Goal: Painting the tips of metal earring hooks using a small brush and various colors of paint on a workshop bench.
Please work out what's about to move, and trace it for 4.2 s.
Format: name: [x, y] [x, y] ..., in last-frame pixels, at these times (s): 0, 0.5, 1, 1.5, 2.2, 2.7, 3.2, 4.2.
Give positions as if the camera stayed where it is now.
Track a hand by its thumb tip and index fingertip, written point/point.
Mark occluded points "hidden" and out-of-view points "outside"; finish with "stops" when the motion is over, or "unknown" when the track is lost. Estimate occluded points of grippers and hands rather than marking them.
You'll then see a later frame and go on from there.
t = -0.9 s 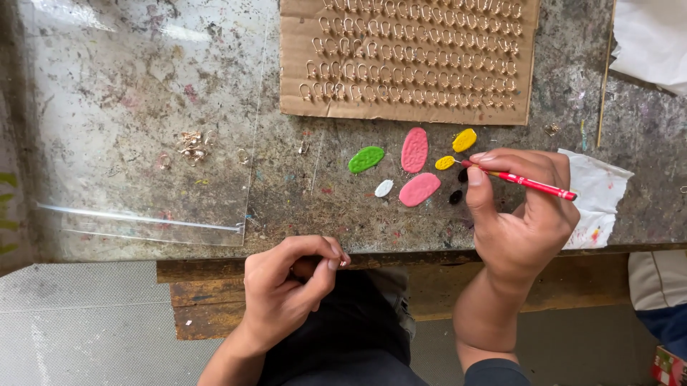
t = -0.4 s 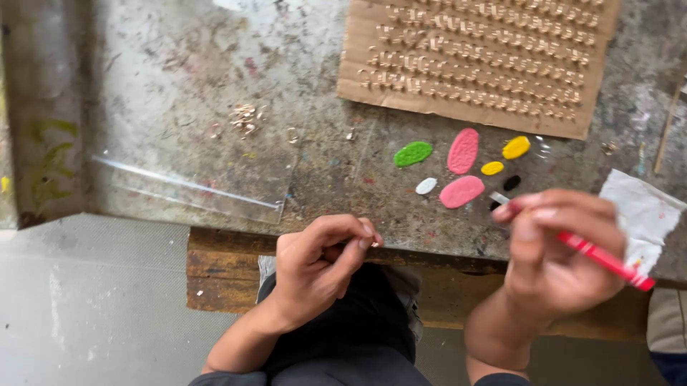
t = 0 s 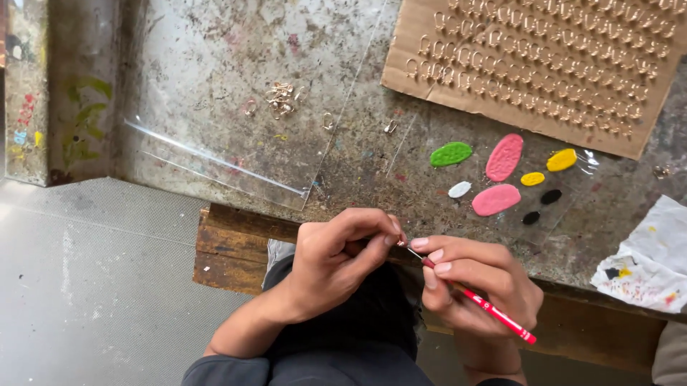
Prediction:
red fine-tipped paintbrush: [472, 296] [460, 292] stops

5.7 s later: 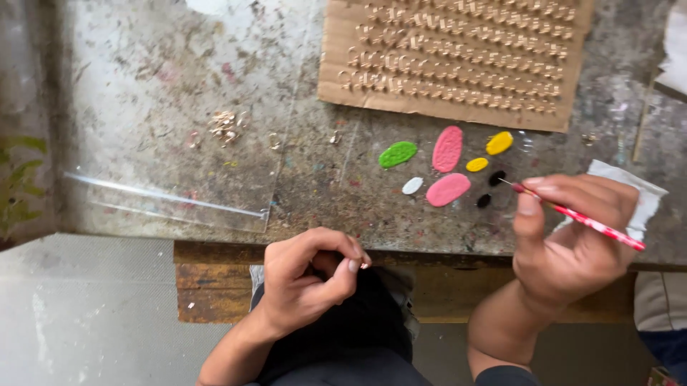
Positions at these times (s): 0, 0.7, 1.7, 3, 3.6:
red fine-tipped paintbrush: [573, 214] [549, 198] [427, 278] [427, 280] [442, 285]
small gold earring hook: [364, 265] [365, 246] stops
left hand: [354, 256]/[353, 254] [354, 242]/[350, 240] [352, 243]/[348, 233] stops
right hand: [531, 191]/[545, 195] [510, 173]/[524, 177] [388, 258]/[398, 260] [388, 261]/[400, 261] [403, 269]/[418, 267]

